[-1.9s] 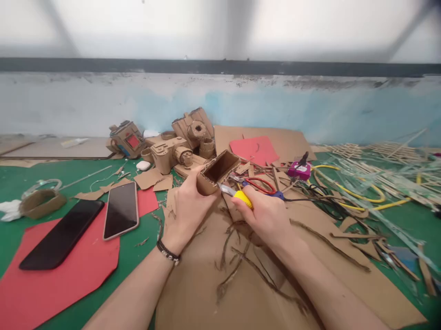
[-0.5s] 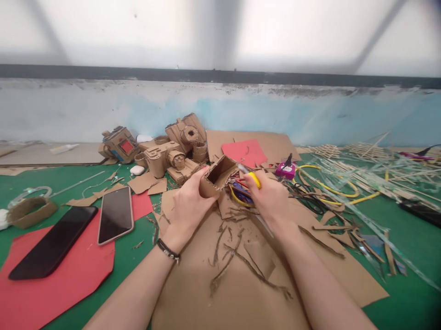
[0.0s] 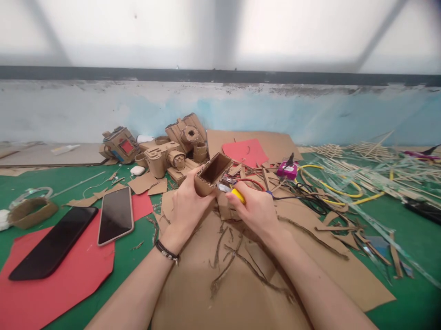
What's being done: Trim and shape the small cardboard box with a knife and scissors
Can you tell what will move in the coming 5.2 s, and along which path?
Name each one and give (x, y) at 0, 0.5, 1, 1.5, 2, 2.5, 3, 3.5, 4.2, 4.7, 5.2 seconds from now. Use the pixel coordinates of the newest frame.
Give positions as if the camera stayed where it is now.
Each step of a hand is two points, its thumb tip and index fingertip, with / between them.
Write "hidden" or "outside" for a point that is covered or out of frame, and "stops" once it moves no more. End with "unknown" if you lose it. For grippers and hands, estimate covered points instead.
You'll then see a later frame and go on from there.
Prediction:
yellow utility knife: (236, 194) (239, 191) (241, 188) (258, 180) (239, 190) (236, 193) (264, 179) (239, 190) (237, 191) (250, 185) (260, 175)
left hand: (210, 187)/(201, 168) (210, 189)/(206, 169) (208, 190)/(207, 169) (206, 191)/(201, 170) (206, 193)/(202, 171) (205, 192)/(199, 170) (213, 195)/(208, 173) (206, 192)/(203, 171) (205, 192)/(199, 170) (203, 192)/(200, 168) (208, 193)/(202, 172)
right hand: (226, 191)/(233, 197) (228, 188)/(240, 192) (226, 186)/(240, 188) (249, 174)/(252, 183) (228, 184)/(240, 191) (226, 193)/(236, 198) (258, 169)/(262, 181) (225, 188)/(237, 195) (224, 189)/(235, 195) (240, 179)/(248, 189) (250, 170)/(259, 181)

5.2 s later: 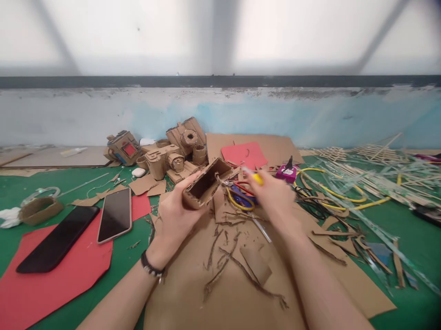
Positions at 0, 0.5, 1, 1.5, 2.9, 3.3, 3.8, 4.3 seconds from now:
small open cardboard box: (207, 184) (206, 182) (200, 180) (197, 178) (194, 182) (196, 184) stops
yellow utility knife: (256, 178) (234, 194) (260, 181) hidden hidden hidden hidden hidden
left hand: (203, 196)/(197, 174) (200, 197)/(198, 172) (202, 191)/(188, 172) (198, 186)/(180, 169) (191, 185)/(176, 157) (190, 185)/(178, 158) (191, 187)/(177, 159) (193, 188)/(179, 159)
right hand: (246, 173)/(256, 184) (222, 190)/(233, 198) (254, 179)/(258, 184) (235, 190)/(238, 188) (238, 196)/(244, 187) (236, 198)/(243, 190) (234, 199)/(242, 196) (233, 198)/(241, 195)

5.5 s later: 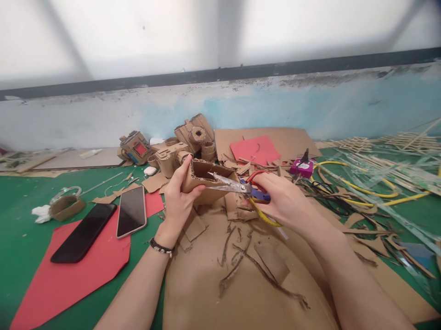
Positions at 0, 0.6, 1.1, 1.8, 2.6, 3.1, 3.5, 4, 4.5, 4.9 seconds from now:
small open cardboard box: (209, 182) (211, 182) (210, 182) (197, 175) (199, 171) (208, 170) (209, 169) (207, 169) (208, 170) (213, 172)
scissors with red and yellow handles: (246, 188) (246, 190) (243, 191) (254, 179) (257, 164) (252, 178) (245, 182) (242, 183) (243, 182) (251, 179)
left hand: (205, 184)/(190, 155) (207, 185)/(193, 155) (206, 185)/(193, 156) (194, 174)/(174, 156) (205, 177)/(186, 165) (210, 185)/(195, 165) (210, 185)/(199, 161) (206, 187)/(204, 160) (210, 189)/(212, 162) (215, 190)/(214, 162)
right hand: (244, 196)/(252, 190) (243, 196)/(250, 191) (236, 197)/(249, 193) (243, 184)/(259, 188) (237, 170)/(250, 170) (237, 184)/(251, 188) (240, 190)/(243, 193) (236, 189)/(243, 199) (233, 185)/(244, 199) (242, 184)/(255, 195)

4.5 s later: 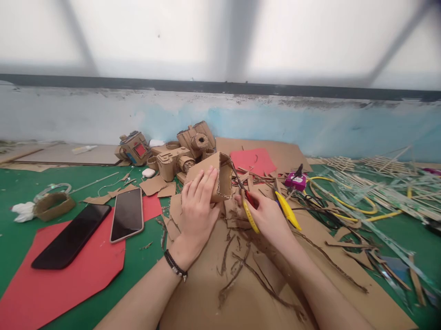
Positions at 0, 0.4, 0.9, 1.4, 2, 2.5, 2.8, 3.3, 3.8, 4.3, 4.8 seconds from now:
small open cardboard box: (212, 177) (217, 180) (224, 182) (223, 185) (210, 183) (214, 183) (215, 184) (216, 186) (211, 184) (211, 191) (203, 193)
scissors with red and yellow handles: (243, 192) (251, 189) (255, 186) (259, 186) (263, 183) (256, 189) (257, 188) (259, 190) (260, 188) (261, 185) (254, 202)
left hand: (211, 196)/(219, 170) (217, 197)/(221, 171) (220, 199)/(223, 174) (218, 203)/(221, 174) (211, 192)/(198, 169) (212, 196)/(203, 175) (210, 197)/(205, 176) (212, 198)/(205, 177) (208, 195)/(200, 171) (202, 187)/(191, 166) (186, 188)/(186, 166)
right hand: (235, 194)/(243, 208) (243, 193)/(254, 204) (249, 193)/(260, 203) (254, 194)/(265, 203) (253, 190)/(264, 196) (245, 195)/(260, 202) (246, 194)/(263, 203) (251, 194)/(261, 203) (253, 194)/(265, 203) (248, 194)/(259, 198) (244, 207)/(254, 206)

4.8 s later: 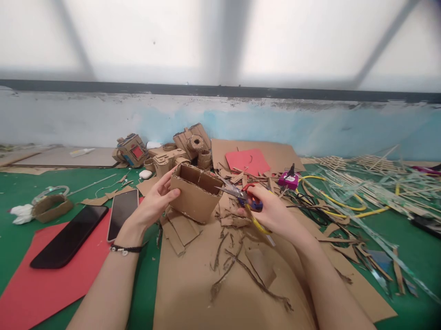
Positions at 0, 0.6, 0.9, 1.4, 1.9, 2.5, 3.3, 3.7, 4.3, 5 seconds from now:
small open cardboard box: (197, 192) (193, 207) (191, 211) (192, 206) (189, 207) (190, 202) (168, 170) (201, 186) (207, 194) (208, 183)
yellow utility knife: hidden (277, 205) (277, 205) (277, 205) (277, 205) (277, 205) (277, 205) (275, 202) (263, 183) (230, 199)
scissors with red and yellow handles: (245, 200) (239, 209) (236, 209) (237, 207) (236, 210) (237, 204) (200, 200) (210, 219) stops
left hand: (181, 188)/(181, 167) (180, 180)/(191, 186) (187, 183)/(189, 193) (184, 183)/(187, 188) (181, 185)/(187, 190) (177, 180)/(184, 182) (148, 167)/(145, 168) (185, 177)/(178, 170) (205, 188)/(189, 178) (209, 193)/(192, 169)
right hand: (237, 205)/(247, 204) (227, 219)/(237, 212) (227, 221)/(239, 214) (228, 218)/(242, 215) (228, 222)/(240, 217) (230, 214)/(243, 210) (207, 185)/(214, 196) (265, 194)/(274, 184) (270, 174)/(246, 182) (226, 202)/(227, 198)

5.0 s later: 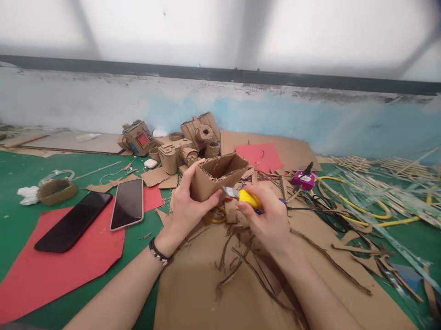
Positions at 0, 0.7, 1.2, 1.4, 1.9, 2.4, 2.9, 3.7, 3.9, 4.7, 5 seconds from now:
yellow utility knife: (247, 198) (249, 200) (241, 203) (239, 204) (247, 199) (243, 208) (243, 204) (240, 206) (241, 205) (241, 203) (249, 200)
left hand: (218, 188)/(200, 161) (217, 187)/(204, 159) (217, 188)/(198, 164) (218, 187)/(202, 164) (218, 187)/(203, 165) (213, 187)/(206, 163) (211, 190)/(209, 163) (214, 189)/(207, 163) (213, 189)/(208, 163) (216, 187)/(204, 162) (225, 188)/(209, 161)
right hand: (238, 201)/(237, 195) (236, 203)/(240, 194) (228, 204)/(237, 195) (227, 205)/(233, 195) (232, 199)/(238, 191) (231, 207)/(232, 199) (228, 202)/(234, 199) (225, 205)/(230, 201) (228, 203)/(233, 200) (228, 200)/(233, 197) (236, 196)/(240, 193)

